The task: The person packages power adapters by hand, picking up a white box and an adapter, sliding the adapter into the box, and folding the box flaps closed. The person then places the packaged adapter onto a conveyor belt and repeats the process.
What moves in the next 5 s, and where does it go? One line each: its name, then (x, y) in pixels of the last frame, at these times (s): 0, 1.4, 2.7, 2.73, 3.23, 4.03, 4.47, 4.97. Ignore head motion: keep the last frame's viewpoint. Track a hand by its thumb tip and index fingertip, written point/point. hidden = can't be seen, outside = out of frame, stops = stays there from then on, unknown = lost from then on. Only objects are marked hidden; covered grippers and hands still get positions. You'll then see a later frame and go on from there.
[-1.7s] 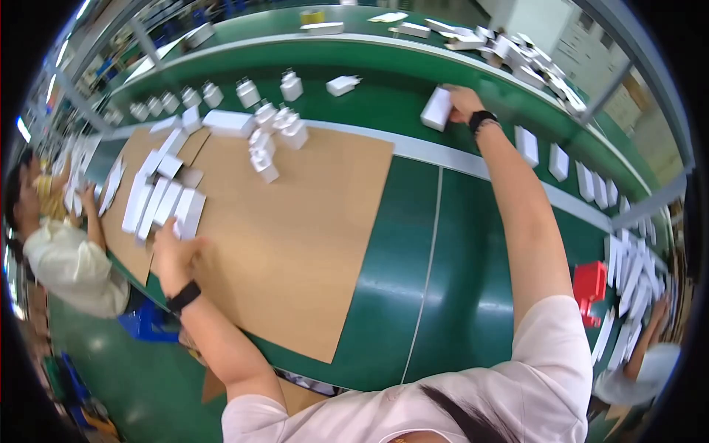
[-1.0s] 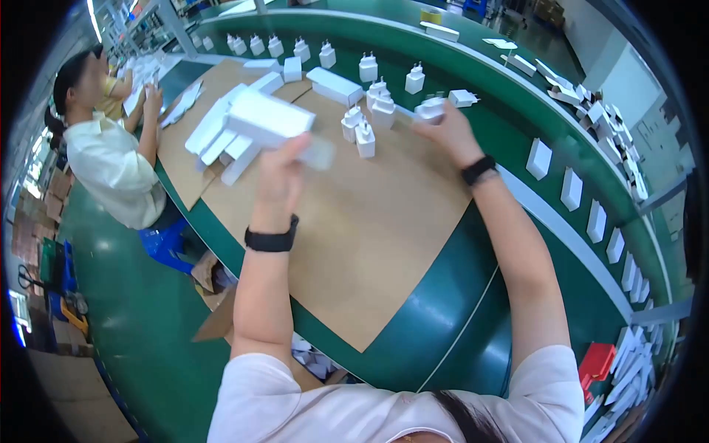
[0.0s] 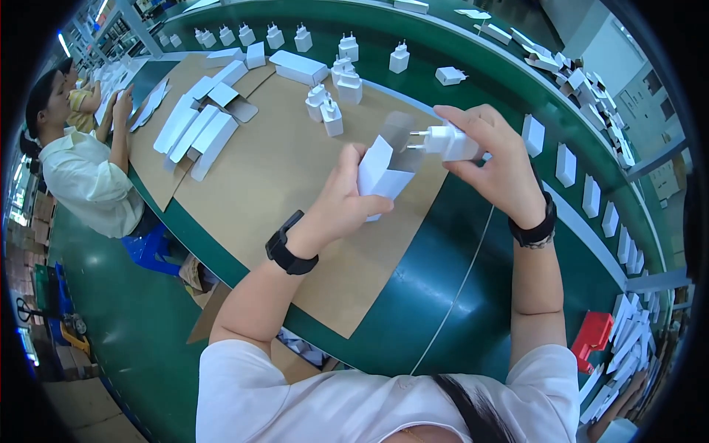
white cardboard box: (385, 172) (512, 119) (561, 159) stops
white cardboard box: hidden (170, 128) (352, 155) (338, 154) (506, 186) (471, 210) (471, 215) (466, 187)
white cardboard box: hidden (193, 125) (366, 248) stops
white cardboard box: hidden (209, 129) (391, 209) stops
white power adapter: (450, 75) (450, 75) (508, 96) (500, 96) (541, 203) (531, 200) (517, 201) hidden
left hand: (388, 200)/(372, 154) (218, 137)/(182, 124) (350, 146)/(328, 124) (346, 135)/(322, 113) (408, 152)/(416, 127) (418, 214)/(421, 189) (425, 218)/(429, 190) (428, 202)/(423, 169)
right hand: (456, 161)/(442, 119) (523, 104)/(522, 103) (494, 90)/(501, 83) (503, 89)/(507, 84) (544, 196)/(521, 164) (519, 212)/(526, 206) (504, 212)/(501, 176) (495, 195)/(498, 127)

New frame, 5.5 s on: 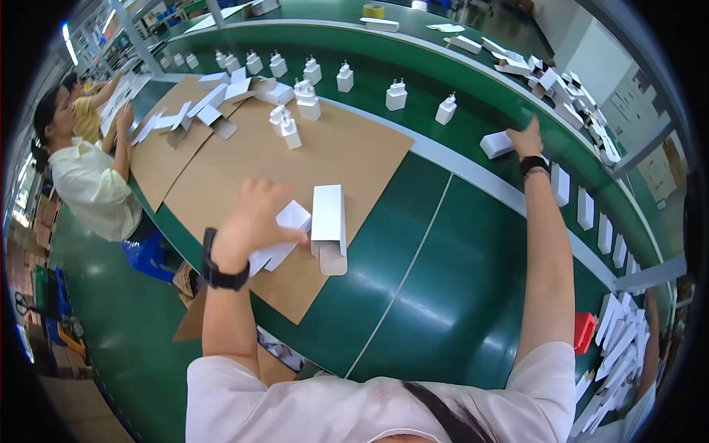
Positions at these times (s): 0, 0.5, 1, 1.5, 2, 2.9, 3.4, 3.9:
white cardboard box: (284, 230) (278, 128) (353, 179) (328, 165) (351, 171) (437, 124) stops
white cardboard box: (328, 219) (328, 219) (328, 219) (328, 219) (328, 219) (307, 159) (322, 169) (324, 164)
white power adapter: (445, 110) (436, 91) (424, 166) (380, 133) hidden hidden hidden hidden
white power adapter: (395, 96) (395, 96) (395, 96) (395, 96) (395, 96) (409, 93) (371, 148) (358, 147)
left hand: (276, 234)/(268, 193) (272, 166)/(247, 111) (342, 211)/(323, 167) (342, 196)/(311, 164) (367, 213)/(331, 169) (292, 159)/(311, 160) (306, 164)/(325, 165) (307, 159)/(329, 164)
right hand: (480, 126)/(504, 109) (428, 107)/(443, 93) (433, 190)/(433, 149) (423, 162)/(420, 116) (382, 176)/(394, 116) (403, 105)/(413, 87) (401, 160)/(373, 130) (382, 155)/(370, 130)

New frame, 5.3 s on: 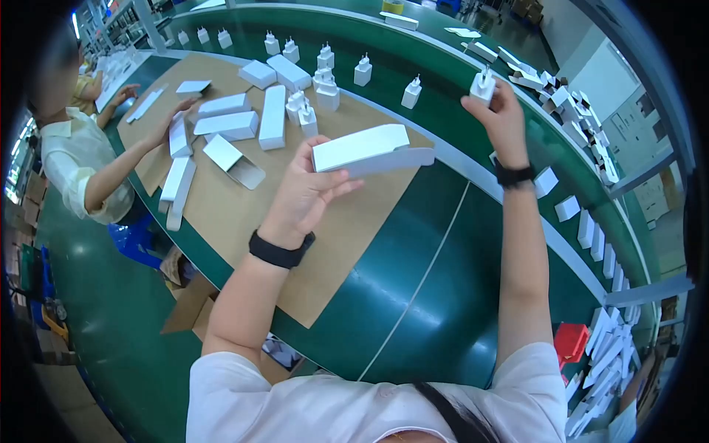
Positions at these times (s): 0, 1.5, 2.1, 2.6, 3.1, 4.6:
white cardboard box: (363, 150) (383, 150) (483, 134) (500, 153) stops
white cardboard box: (177, 186) (177, 186) (175, 197) (315, 125) (361, 143) (483, 128)
white power adapter: (411, 93) (411, 93) (411, 93) (451, 101) (406, 120) hidden
left hand: (345, 167)/(334, 139) (377, 184)/(349, 171) (199, 197)/(177, 174) (271, 120)/(287, 116) (332, 137)/(350, 147) (211, 157)/(211, 136)
right hand: (460, 106)/(475, 82) (440, 172)/(442, 139) (503, 124)/(520, 121) (431, 108)/(448, 96) (435, 146)/(420, 122) (494, 113)/(507, 112)

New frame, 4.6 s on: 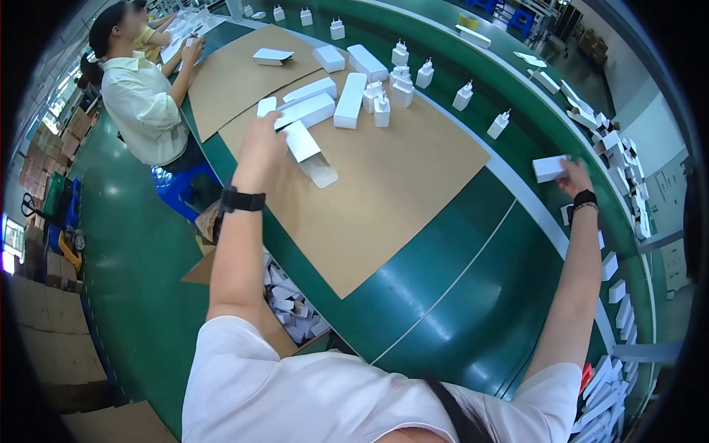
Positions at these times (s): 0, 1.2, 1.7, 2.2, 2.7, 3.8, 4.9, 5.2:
white cardboard box: (549, 168) (568, 170) stops
white cardboard box: (304, 145) (446, 176) (442, 175) (446, 160) (527, 170) hidden (583, 188) (583, 188)
white cardboard box: (350, 100) (350, 100) (350, 100) (350, 100) (341, 88) (430, 137) (443, 140) (439, 144)
white power adapter: (498, 124) (485, 172) (470, 169) hidden hidden hidden hidden hidden
white power adapter: (462, 96) (462, 96) (462, 96) (462, 96) (462, 96) (486, 94) (481, 146) (470, 140)
left hand: (284, 135)/(288, 114) (438, 191)/(430, 164) (432, 192)/(426, 163) (444, 190)/(423, 151) (352, 109)/(344, 93) (429, 181)/(440, 142) (433, 172)/(430, 154) (430, 171)/(432, 151)
right hand: (564, 156)/(574, 157) (496, 178)/(482, 154) (483, 177)/(466, 147) (457, 172)/(464, 136) (536, 145)/(551, 135) (509, 141)/(504, 106) (498, 164)/(476, 140) (487, 158)/(465, 133)

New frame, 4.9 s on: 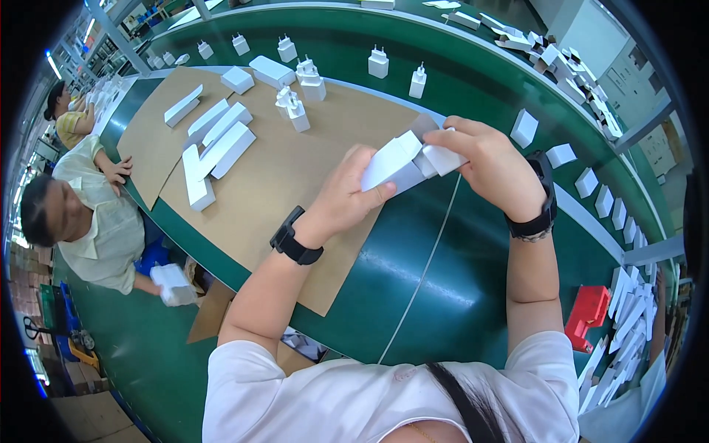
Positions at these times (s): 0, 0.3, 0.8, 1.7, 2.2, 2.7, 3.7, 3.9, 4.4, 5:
white cardboard box: (394, 164) (390, 174) (391, 170) (505, 117) (526, 130) stops
white cardboard box: (230, 150) (230, 150) (230, 150) (223, 157) (246, 135) (353, 134) (367, 155) (356, 149) (402, 131) (498, 114)
white cardboard box: (197, 179) (197, 179) (197, 179) (197, 179) (197, 179) (197, 179) (197, 179) (197, 179) (197, 179) (221, 143)
white power adapter: (442, 156) (426, 154) (416, 148) hidden hidden hidden hidden hidden hidden hidden
white power adapter: (418, 82) (418, 82) (418, 82) (418, 82) (491, 90) (452, 109) (425, 147) (411, 136) hidden hidden
white power adapter: (378, 63) (378, 63) (378, 63) (378, 63) (378, 63) (378, 63) (378, 63) (378, 63) (378, 63) (453, 87)
left hand: (394, 187)/(385, 165) (391, 187)/(386, 161) (391, 180)/(382, 154) (285, 119)/(259, 103) (244, 146)/(239, 126) (352, 161)/(328, 122) (360, 171)/(339, 139) (359, 174)/(337, 137) (334, 169)/(311, 126) (240, 166)/(208, 142)
right hand: (463, 153)/(431, 136) (449, 151)/(417, 134) (437, 149)/(401, 118) (514, 99)/(523, 91) (450, 105)/(466, 86) (430, 143)/(437, 99) (434, 168)/(413, 133) (425, 164)/(416, 130) (432, 125)/(442, 88) (454, 101)/(466, 87)

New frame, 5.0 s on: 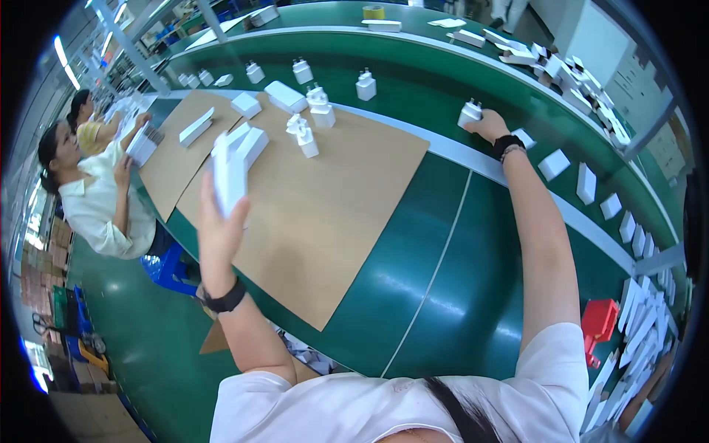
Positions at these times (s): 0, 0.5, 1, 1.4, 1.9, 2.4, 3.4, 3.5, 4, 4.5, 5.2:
white cardboard box: (229, 177) (382, 171) (379, 192) (387, 195) (385, 190) (422, 129) (463, 122) (463, 122) (463, 122) (463, 122) hidden
white cardboard box: (254, 145) (254, 145) (254, 145) (254, 145) (254, 145) (254, 145) (331, 161) (332, 155) (352, 158) (358, 162) (468, 109)
white power adapter: (470, 114) (412, 131) (402, 156) (386, 151) (366, 144) hidden hidden hidden hidden hidden hidden
white power adapter: (366, 85) (366, 85) (366, 85) (366, 85) (366, 85) (366, 85) (359, 91) (331, 107) (314, 110) (345, 121) hidden
left hand: (251, 198)/(218, 172) (396, 200)/(377, 155) (374, 219)/(391, 173) (375, 219)/(396, 182) (363, 216)/(402, 184) (316, 163)/(316, 145) (345, 185)/(333, 156) (351, 179)/(333, 150) (365, 188)/(350, 150) (366, 187)/(356, 156) (245, 125)/(239, 104)
right hand: (470, 127)/(482, 111) (450, 155)/(444, 123) (449, 177)/(428, 150) (422, 181)/(404, 165) (413, 151)/(409, 146) (439, 124)/(443, 97) (411, 100)/(416, 80) (415, 115)/(414, 89) (412, 124)/(413, 93) (391, 148)/(398, 129) (477, 88)/(494, 83)

